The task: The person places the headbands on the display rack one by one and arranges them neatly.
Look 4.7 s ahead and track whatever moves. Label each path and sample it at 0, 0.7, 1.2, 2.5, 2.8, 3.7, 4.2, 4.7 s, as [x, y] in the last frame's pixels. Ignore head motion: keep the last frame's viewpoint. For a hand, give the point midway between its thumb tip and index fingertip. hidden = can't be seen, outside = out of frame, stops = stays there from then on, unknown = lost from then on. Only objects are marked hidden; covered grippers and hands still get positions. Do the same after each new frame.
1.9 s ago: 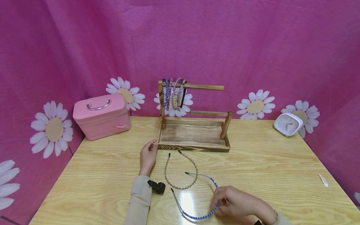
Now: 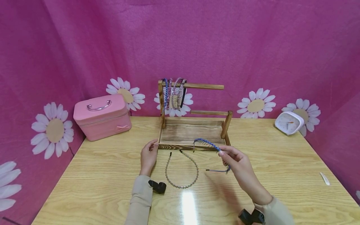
blue beaded toothed headband: [214, 153] [241, 143] [246, 122] [233, 98] [231, 93] [201, 93] [192, 91] [188, 95]
right hand: [219, 149] [245, 130] [250, 109] [235, 91] [232, 87] [204, 88] [195, 87] [192, 90]

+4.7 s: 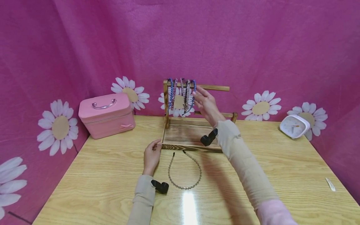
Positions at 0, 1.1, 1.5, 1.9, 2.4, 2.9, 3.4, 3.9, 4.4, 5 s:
thin gold twisted headband: [185, 172] [185, 172] [185, 172] [185, 172] [186, 172] [189, 172] [192, 167] [209, 158] [236, 147] [254, 122]
right hand: [197, 91] [196, 142] [196, 168] [198, 179] [197, 182] [198, 184] [200, 174] [212, 157] [241, 141] [258, 115]

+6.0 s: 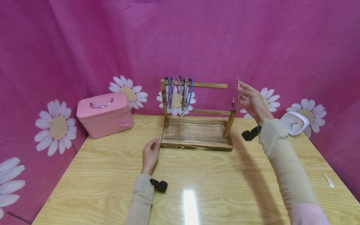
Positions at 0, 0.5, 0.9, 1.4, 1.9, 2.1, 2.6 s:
thin gold twisted headband: [237, 92] [218, 91] [203, 91] [199, 89] [195, 92] stops
right hand: [238, 85] [222, 86] [206, 87] [200, 85] [197, 86] [197, 89] unknown

